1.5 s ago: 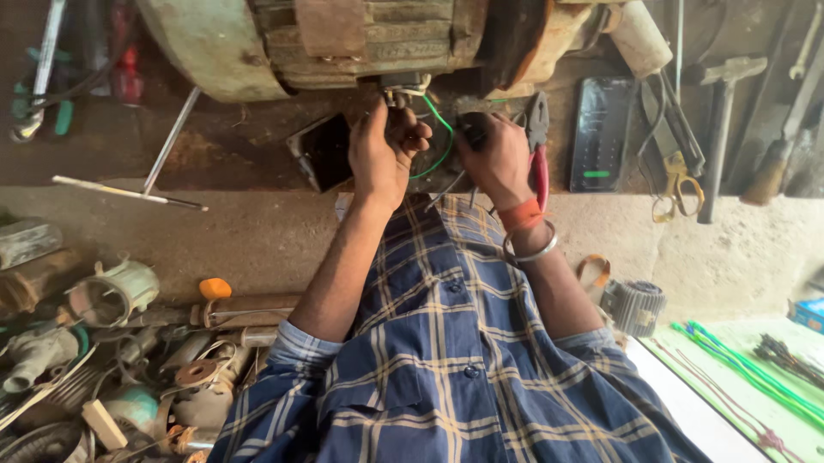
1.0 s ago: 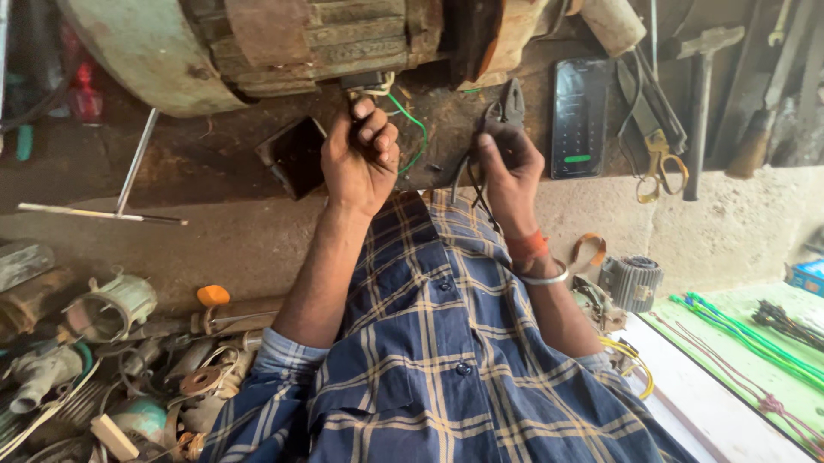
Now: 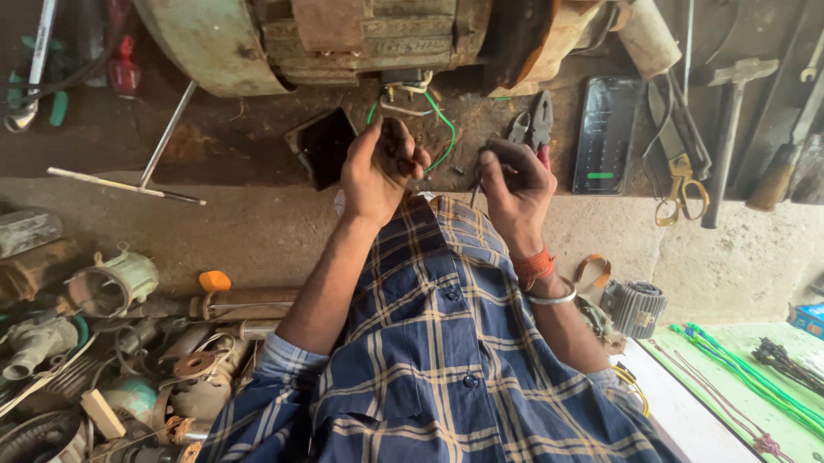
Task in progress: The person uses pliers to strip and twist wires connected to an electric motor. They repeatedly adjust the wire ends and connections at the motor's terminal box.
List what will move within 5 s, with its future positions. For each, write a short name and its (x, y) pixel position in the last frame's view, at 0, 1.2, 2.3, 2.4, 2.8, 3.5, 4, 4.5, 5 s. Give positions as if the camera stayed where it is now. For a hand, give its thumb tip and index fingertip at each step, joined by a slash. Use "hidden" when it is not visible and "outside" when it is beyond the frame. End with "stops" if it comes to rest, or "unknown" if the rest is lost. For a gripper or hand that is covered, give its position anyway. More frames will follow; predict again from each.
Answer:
green motor wire: (452, 136) (477, 124) (465, 118) (458, 112) (427, 162) (429, 152) (425, 153) (419, 162) (419, 162)
left hand: (370, 121)/(398, 136) (422, 112)/(428, 90) (418, 99)/(407, 83) (413, 99)/(402, 82) (419, 105)/(414, 92) (415, 100)/(413, 83) (413, 88)/(407, 78) (356, 103)/(370, 117) (338, 123)/(389, 97)
right hand: (485, 157)/(489, 149) (428, 125)/(429, 107) (414, 132)/(417, 117) (418, 125)/(422, 114) (433, 99)/(438, 86) (438, 92)/(444, 81) (436, 93)/(449, 94) (438, 130)/(448, 129) (393, 159)/(393, 146)

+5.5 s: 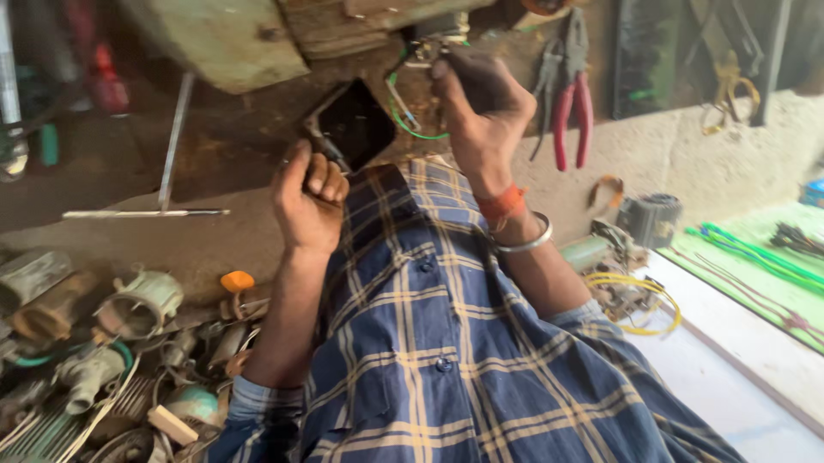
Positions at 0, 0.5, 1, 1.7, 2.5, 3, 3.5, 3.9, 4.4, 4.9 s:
green motor wire: (425, 135) (425, 135) (425, 135) (425, 135) (425, 135) (425, 135) (425, 135) (410, 131) (417, 133) (480, 48)
left hand: (300, 146)/(307, 160) (297, 152)/(306, 162) (312, 145)/(324, 148) (349, 125)/(383, 93) (323, 119)/(326, 100) (342, 121)/(348, 100) (367, 113)/(377, 92) (382, 111)/(391, 76) (395, 96)/(400, 52) (408, 98)/(416, 52)
right hand: (443, 69)/(448, 58) (426, 74)/(434, 63) (420, 55)/(433, 46) (383, 161)/(386, 136) (419, 70)/(427, 54) (425, 72)/(428, 53) (462, 63)/(455, 79) (439, 90)/(451, 63) (441, 92)/(445, 68) (440, 62)/(450, 55)

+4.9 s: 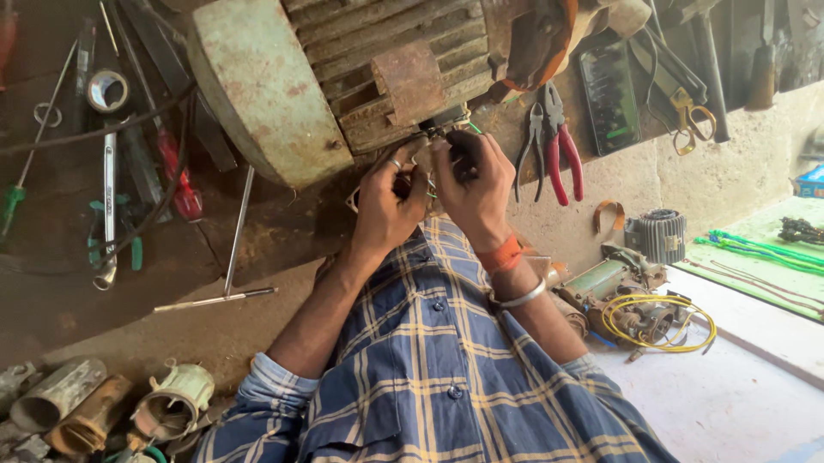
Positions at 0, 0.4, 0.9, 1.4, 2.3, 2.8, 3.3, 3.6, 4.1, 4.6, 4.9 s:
green motor wire: (472, 129) (477, 138) (442, 201) (439, 197) (433, 200) (435, 199) (433, 201) (439, 202) (417, 71) (427, 129) (433, 159)
left hand: (422, 175)/(423, 140) (436, 151)/(428, 140) (436, 156)/(434, 139) (431, 152)/(431, 137) (427, 154)/(420, 130) (428, 143)/(422, 125) (431, 148)/(429, 131) (433, 150)/(429, 131) (371, 123)/(363, 96) (423, 178)/(416, 134) (424, 176)/(421, 134)
right hand: (445, 146)/(452, 139) (451, 141)/(454, 133) (451, 148)/(459, 143) (452, 137)/(457, 135) (433, 133)/(438, 129) (437, 138)/(445, 126) (447, 131)/(449, 122) (446, 137)/(451, 129) (384, 98)/(388, 93) (433, 135)/(435, 137) (437, 138)/(438, 142)

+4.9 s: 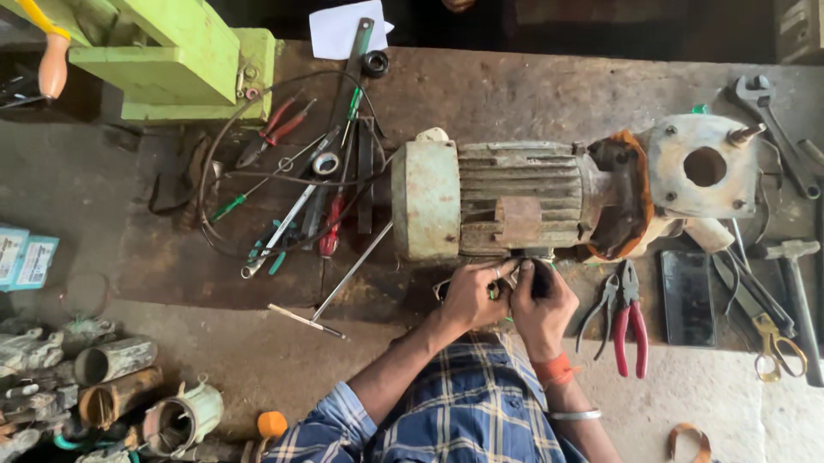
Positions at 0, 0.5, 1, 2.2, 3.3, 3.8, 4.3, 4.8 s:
green motor wire: (520, 279) (513, 316) (526, 327) (549, 296) (536, 304) (545, 303) (542, 307) (544, 298)
left hand: (508, 287)/(518, 256) (512, 284)/(523, 255) (518, 285)/(521, 264) (509, 256)/(496, 258) (488, 261)/(478, 263) (505, 264)/(490, 267) (505, 267)/(491, 266) (508, 281)/(498, 263)
right hand: (529, 264)/(528, 268) (534, 263)/(533, 264) (545, 283)/(536, 288) (607, 324)/(627, 311) (632, 331)/(668, 310) (604, 342)/(623, 329) (590, 346)/(604, 335) (601, 348)/(604, 332)

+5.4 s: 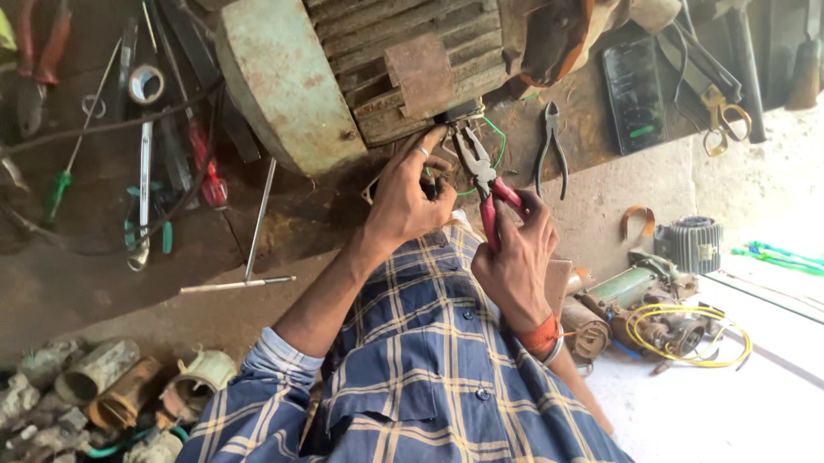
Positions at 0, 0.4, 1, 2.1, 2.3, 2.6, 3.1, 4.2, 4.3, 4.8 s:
left hand: (446, 184)/(443, 125) (450, 180)/(446, 124) (455, 175)/(452, 123) (465, 173)/(454, 127) (476, 173)/(458, 126) (476, 170)/(459, 127) (482, 172)/(467, 132) (478, 156)/(465, 121) stops
right hand: (494, 246)/(492, 199) (485, 243)/(490, 199) (495, 251)/(491, 204) (488, 250)/(482, 203) (485, 241)/(493, 192) (482, 238)/(505, 187) (503, 250)/(473, 208) (478, 227)/(491, 170) (472, 227)/(476, 182) (485, 225)/(498, 167)

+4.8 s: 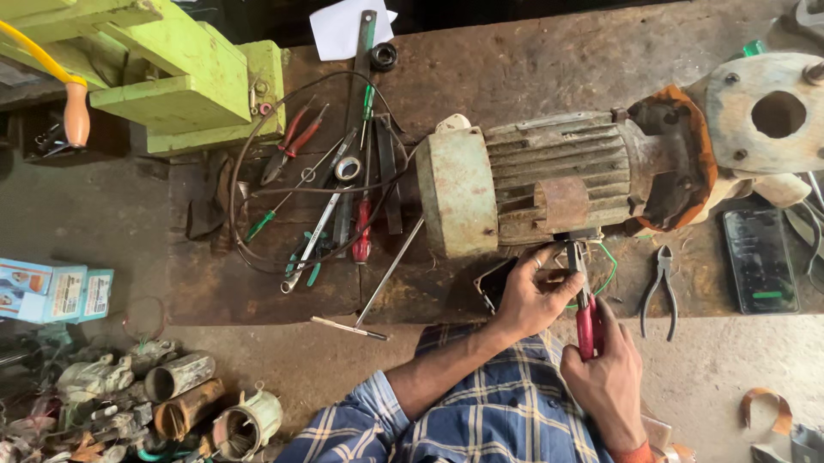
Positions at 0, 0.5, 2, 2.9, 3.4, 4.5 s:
red-handled combination pliers: (583, 296) (572, 297) (592, 301) (584, 313) (586, 304) (588, 312)
left hand: (582, 278)/(573, 249) (578, 277)/(571, 264) (602, 305)/(574, 253) (599, 317)/(578, 273) (599, 314)/(580, 259) (608, 334)/(577, 268)
right hand: (577, 344)/(599, 295) (567, 349)/(564, 314) (584, 359)/(597, 313) (582, 371)/(588, 313) (580, 356)/(608, 303) (584, 368)/(590, 309)

